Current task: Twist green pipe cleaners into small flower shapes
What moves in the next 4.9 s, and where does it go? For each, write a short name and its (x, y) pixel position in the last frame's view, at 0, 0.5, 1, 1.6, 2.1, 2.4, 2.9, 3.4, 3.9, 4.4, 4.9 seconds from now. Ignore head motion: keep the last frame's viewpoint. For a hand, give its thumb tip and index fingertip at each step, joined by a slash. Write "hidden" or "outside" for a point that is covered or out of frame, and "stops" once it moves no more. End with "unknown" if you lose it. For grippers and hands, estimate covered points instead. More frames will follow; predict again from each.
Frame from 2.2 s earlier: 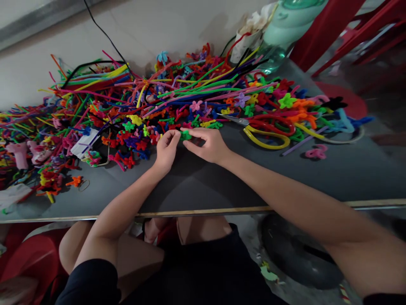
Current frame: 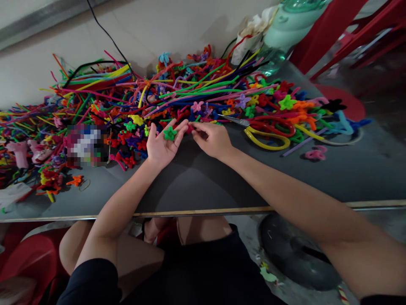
small green pipe cleaner flower: (169, 134) (170, 139) (170, 137) (173, 134) (179, 135) (182, 130) (184, 132) (180, 132) (181, 134) (178, 133) (173, 132)
left hand: (165, 119)/(181, 120) (164, 123)/(179, 122) (153, 122)/(179, 120) (161, 127)/(177, 118) (165, 123)/(190, 125) (184, 134)/(182, 130) (183, 135)/(185, 134) (181, 131)/(179, 138) (183, 132)/(180, 140) (165, 126)/(180, 124) (158, 125)/(176, 118)
right hand: (194, 132)/(187, 125) (207, 118)/(203, 111) (211, 116)/(207, 112) (197, 130)/(195, 130) (184, 141)/(183, 141) (186, 135)/(187, 138) (188, 136)/(187, 139) (185, 137)/(184, 135) (185, 136)/(185, 140) (199, 118)/(196, 131) (191, 126)/(191, 130)

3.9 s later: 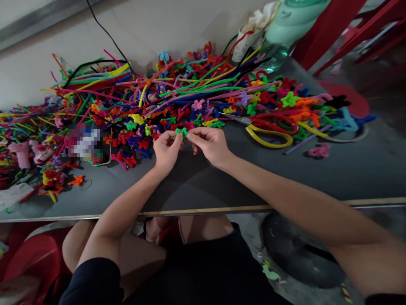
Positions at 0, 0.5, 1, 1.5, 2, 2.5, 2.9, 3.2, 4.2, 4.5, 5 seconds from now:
small green pipe cleaner flower: (181, 133) (179, 132) (174, 130) (179, 133) (179, 134) (177, 134) (174, 129) (183, 132) (188, 133) stops
left hand: (184, 131)/(181, 139) (165, 125)/(181, 122) (159, 124)/(177, 117) (178, 130)/(187, 127) (182, 131)/(187, 138) (172, 128)/(182, 126) (167, 127)/(176, 118) (184, 132)/(188, 124) (184, 133)/(186, 131) (184, 133)/(187, 130) (183, 134)/(183, 135)
right hand: (186, 134)/(186, 139) (200, 116)/(197, 129) (192, 124)/(191, 129) (185, 135)/(182, 133) (186, 136)/(183, 136) (187, 132)/(183, 126) (192, 126)/(187, 125) (186, 133)/(185, 134) (188, 129)/(185, 131) (188, 133)/(187, 132) (188, 133)/(186, 135)

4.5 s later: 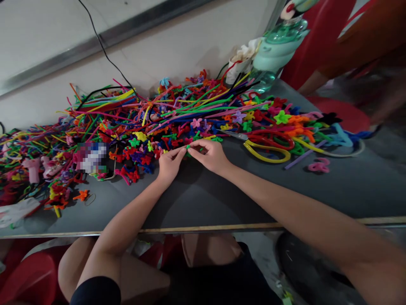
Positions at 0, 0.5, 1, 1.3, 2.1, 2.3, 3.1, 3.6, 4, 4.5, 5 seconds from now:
left hand: (185, 149)/(188, 147) (184, 151)/(184, 151) (184, 152)/(183, 153) (184, 151)/(184, 151) (184, 151)/(183, 152) (185, 154)/(185, 156) (186, 153)/(186, 154) (187, 152)/(186, 155) (184, 150)/(186, 151) (183, 148)/(183, 154) (184, 151)/(187, 153)

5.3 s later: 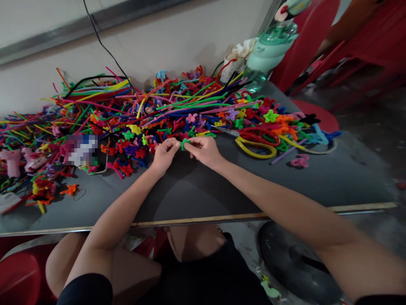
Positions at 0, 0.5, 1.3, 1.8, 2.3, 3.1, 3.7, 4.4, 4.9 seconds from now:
small green pipe cleaner flower: (184, 144) (200, 166) (195, 160) (181, 151) hidden hidden (179, 151) stops
long green pipe cleaner: (199, 97) (199, 97) (199, 97) (199, 97) (198, 97) (206, 73) (210, 130) stops
left hand: (182, 142)/(181, 148) (172, 137)/(178, 138) (192, 161)/(192, 159) (177, 149)/(183, 142) (187, 156)/(192, 151) (187, 156)/(193, 152) (174, 142)/(168, 126) (171, 140)/(174, 134) (173, 141)/(177, 138)
right hand: (181, 144)/(183, 149) (187, 136)/(179, 142) (188, 136)/(185, 141) (183, 123)/(174, 120) (175, 101)/(176, 105) (186, 76)/(183, 80) (193, 130)/(187, 125) (189, 135)/(180, 134) (189, 133)/(183, 132)

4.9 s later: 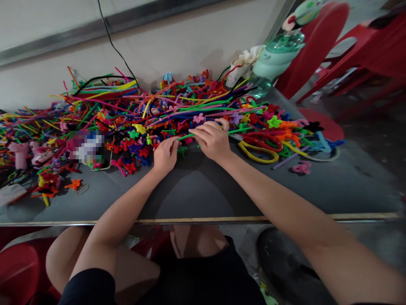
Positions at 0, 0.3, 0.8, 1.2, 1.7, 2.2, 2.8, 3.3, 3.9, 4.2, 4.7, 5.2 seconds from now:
left hand: (177, 141)/(181, 138) (176, 140)/(180, 140) (176, 140)/(180, 141) (176, 141)/(179, 141) (175, 139)/(178, 142) (179, 143)/(183, 143) (190, 153)/(193, 150) (186, 150)/(192, 146) (186, 148)/(190, 146) (187, 149)/(190, 147) (188, 149)/(192, 148) (190, 155)/(193, 154)
right hand: (193, 134)/(187, 133) (192, 135)/(187, 133) (192, 136)/(187, 135) (191, 136)/(187, 135) (195, 133)/(191, 130) (198, 131)/(197, 131) (198, 130)/(196, 131) (196, 131)/(193, 132) (198, 129)/(192, 133) (197, 130)/(190, 133) (196, 132)/(189, 134) (194, 135)/(187, 136)

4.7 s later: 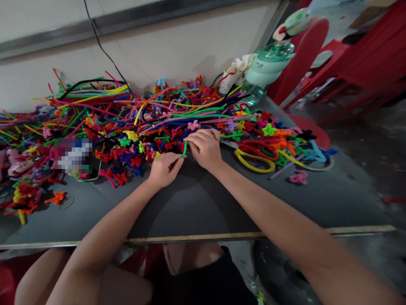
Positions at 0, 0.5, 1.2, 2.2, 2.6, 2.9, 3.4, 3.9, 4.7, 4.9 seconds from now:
long green pipe cleaner: (206, 137) (202, 141) (203, 138) (201, 140) (202, 141) (201, 142) (200, 143) (204, 145) (206, 148) (206, 147)
left hand: (182, 159)/(186, 158) (184, 165)/(188, 164) (178, 158)/(185, 155) (174, 156)/(179, 153) (181, 158)/(176, 141) (179, 155)/(173, 143) (182, 156)/(177, 146) (174, 152)/(172, 142) (179, 154)/(180, 155) (185, 162)/(184, 163)
right hand: (190, 140)/(183, 142) (188, 144)/(180, 144) (188, 139)/(181, 138) (185, 141)/(178, 141) (187, 141)/(182, 139) (185, 144)/(182, 143) (186, 144)/(182, 143) (187, 144)/(180, 141) (193, 149)/(188, 153) (194, 150)/(188, 152)

